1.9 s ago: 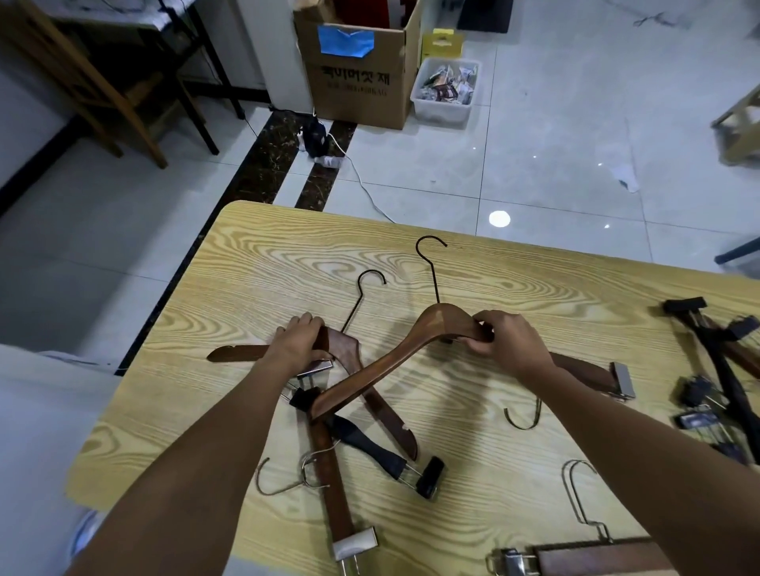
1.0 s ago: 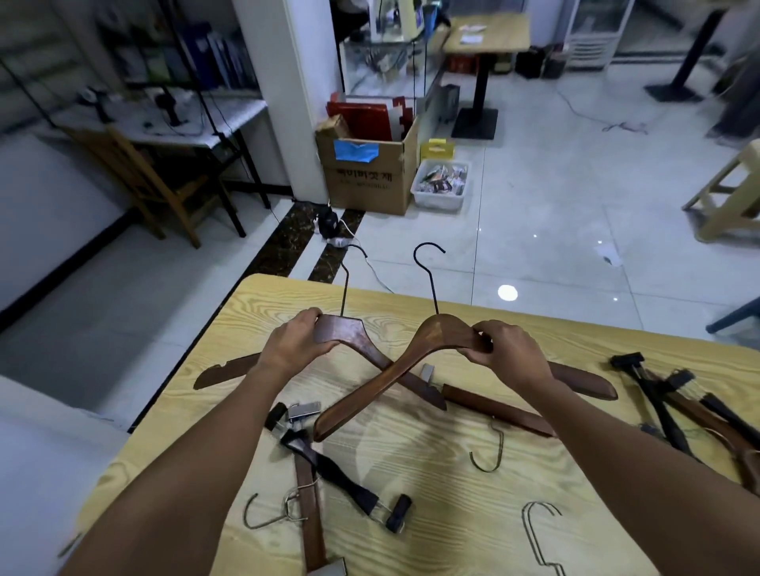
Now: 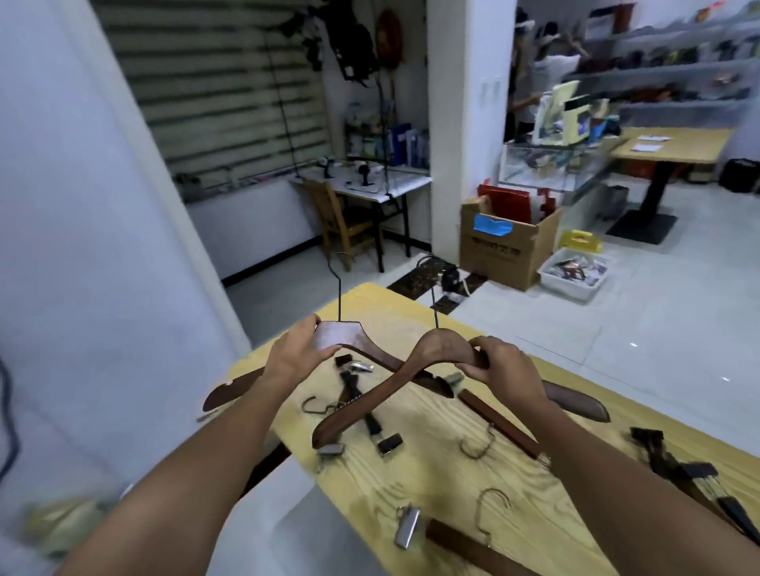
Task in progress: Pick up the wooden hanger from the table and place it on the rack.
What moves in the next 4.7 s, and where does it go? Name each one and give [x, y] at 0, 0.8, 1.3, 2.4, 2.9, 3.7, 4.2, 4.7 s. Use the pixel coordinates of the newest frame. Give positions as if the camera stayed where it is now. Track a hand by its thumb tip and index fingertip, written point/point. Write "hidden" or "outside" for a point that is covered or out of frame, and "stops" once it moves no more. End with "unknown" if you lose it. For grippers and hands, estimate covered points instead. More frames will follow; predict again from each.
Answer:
notched wooden hanger: [341, 334] outside hidden hidden hidden hidden hidden hidden
wide rounded wooden hanger: [439, 347] outside outside hidden hidden hidden hidden hidden
left hand: [340, 345]/[319, 330] outside unknown
right hand: [457, 362]/[467, 345] outside/[60, 541] outside unknown

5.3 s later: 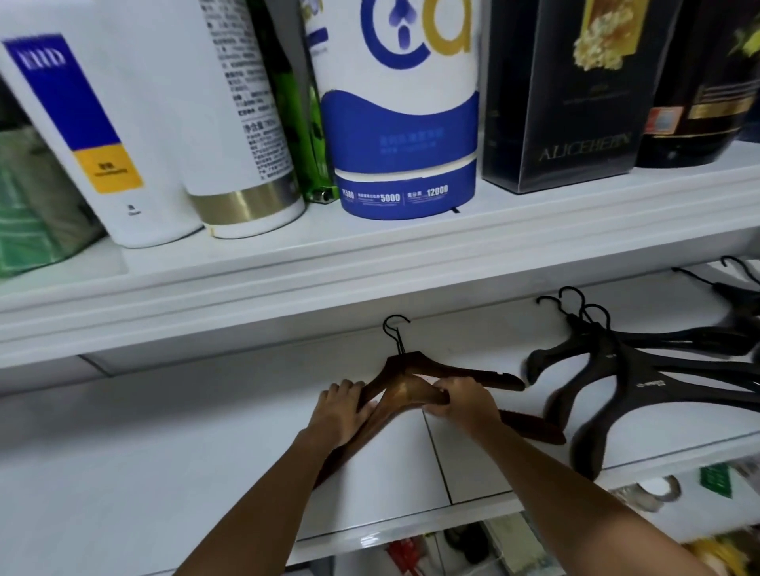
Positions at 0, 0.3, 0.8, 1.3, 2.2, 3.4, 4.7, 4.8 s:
left hand: [376, 399]/[364, 382] [380, 407]/[369, 381] [369, 404]/[365, 379] [384, 385]/[379, 356] outside unknown
right hand: [423, 405]/[430, 392] [425, 397]/[437, 387] [421, 389]/[429, 369] [433, 376]/[439, 345] outside unknown

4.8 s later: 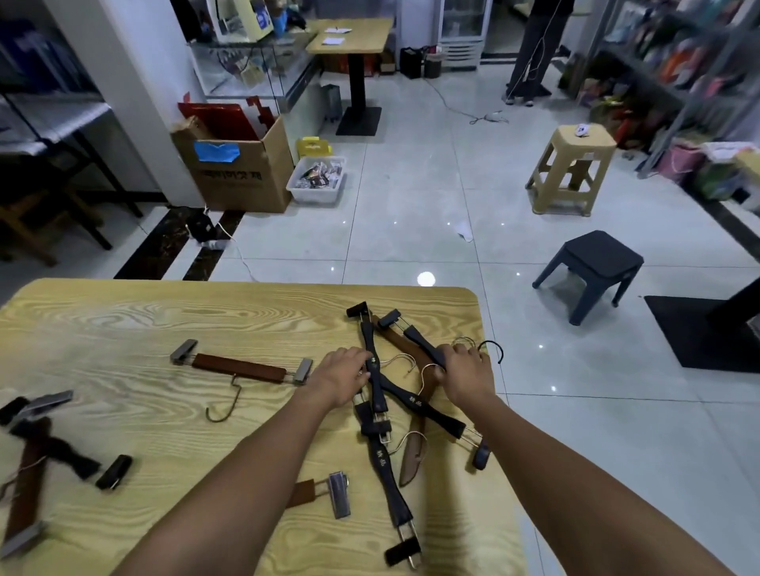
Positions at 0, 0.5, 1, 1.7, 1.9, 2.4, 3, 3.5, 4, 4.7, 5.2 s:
notched wooden hanger: [426, 378] [426, 378] [426, 378] [426, 378] [426, 378] [426, 378] [424, 372] [428, 368] [436, 319] [262, 329] [0, 417]
black clip hanger: [430, 350] [435, 364] [437, 342] [423, 324] [423, 327] [423, 327] [424, 333] [427, 328] [430, 315] stops
bunch of black clip hangers: [378, 406] [394, 400] [381, 402] [305, 423] [305, 425] [240, 422] stops
left hand: [369, 368]/[371, 348] [408, 400]/[413, 376] [377, 406]/[384, 393] [293, 421]/[307, 418] [292, 422]/[305, 420] [369, 359]/[379, 346] [413, 351]/[422, 338] [416, 341]/[425, 338] [404, 299]/[420, 288] [240, 341]/[226, 321] outside
right hand: [437, 366]/[443, 349] [471, 379]/[463, 364] [458, 347]/[458, 338] [456, 336]/[447, 320] [455, 343]/[445, 324] [457, 343]/[448, 323] [462, 340]/[451, 323] [451, 328]/[447, 316] [453, 281]/[454, 269] [341, 301]/[343, 283] [213, 355]/[221, 339]

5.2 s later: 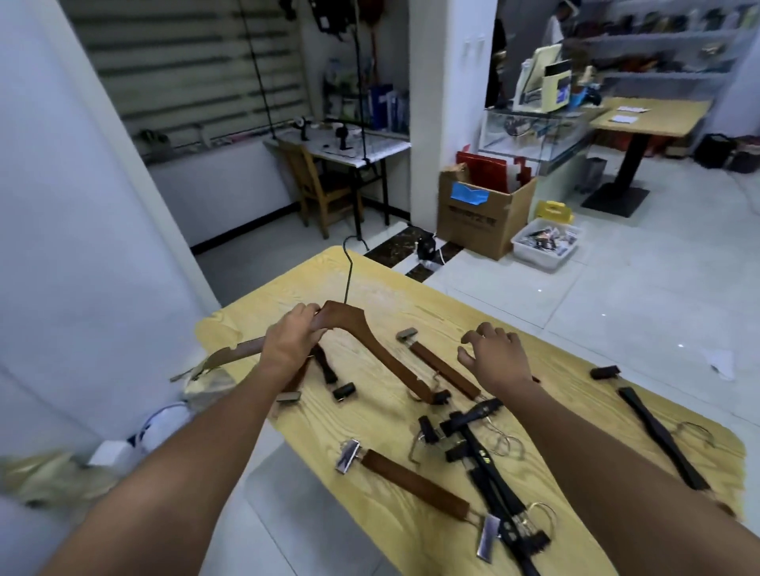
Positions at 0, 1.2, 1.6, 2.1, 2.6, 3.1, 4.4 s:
notched wooden hanger: [342, 317] [245, 352] [317, 329] [341, 326] [321, 320] [237, 317] hidden
wooden pants hanger with metal clips: [444, 369] [444, 369] [429, 361] [434, 365] [428, 339] [363, 312] outside
left hand: [323, 325]/[317, 307] [226, 360]/[222, 346] [302, 333]/[299, 321] [328, 327]/[325, 318] [305, 323]/[303, 310] [217, 325]/[210, 311] unknown
right hand: [461, 347]/[465, 338] [373, 375]/[379, 365] [439, 370]/[447, 359] [459, 381]/[453, 363] [429, 346]/[439, 338] [363, 319]/[371, 305] outside

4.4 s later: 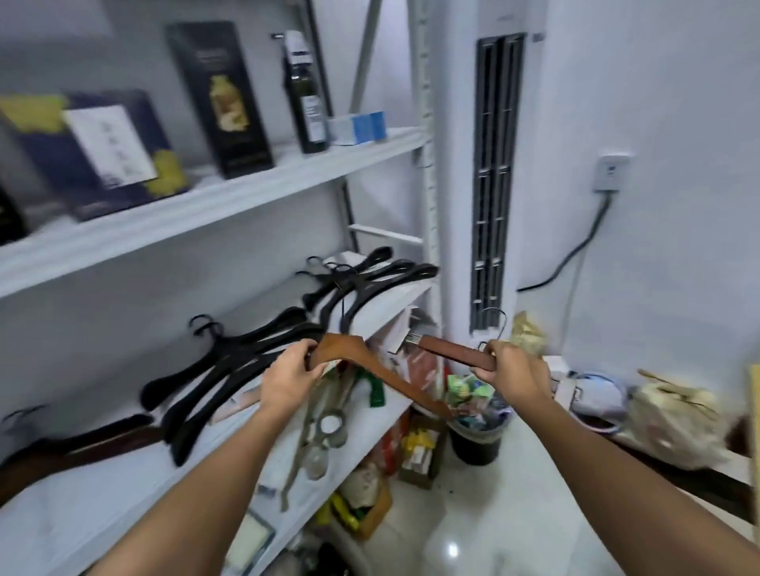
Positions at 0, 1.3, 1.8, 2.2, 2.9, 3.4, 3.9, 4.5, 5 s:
notched wooden hanger: [342, 348] outside [10, 513] [7, 519] [29, 513] stops
wooden pants hanger with metal clips: [475, 357] [128, 394] [112, 413] [109, 414] outside outside outside outside outside
left hand: [327, 361]/[316, 342] outside outside outside outside outside outside outside outside
right hand: [472, 367]/[486, 361] [154, 399]/[173, 382] [137, 415]/[154, 398] [130, 418]/[147, 400] outside outside outside outside outside

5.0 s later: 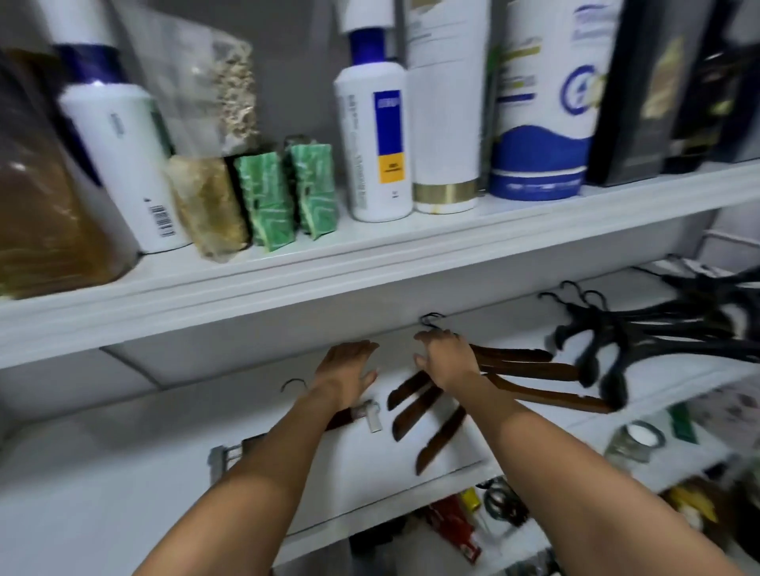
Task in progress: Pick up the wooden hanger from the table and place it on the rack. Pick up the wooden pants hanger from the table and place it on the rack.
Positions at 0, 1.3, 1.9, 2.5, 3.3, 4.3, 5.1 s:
left hand: [378, 367]/[376, 339] outside unknown
right hand: [417, 352]/[416, 331] outside unknown

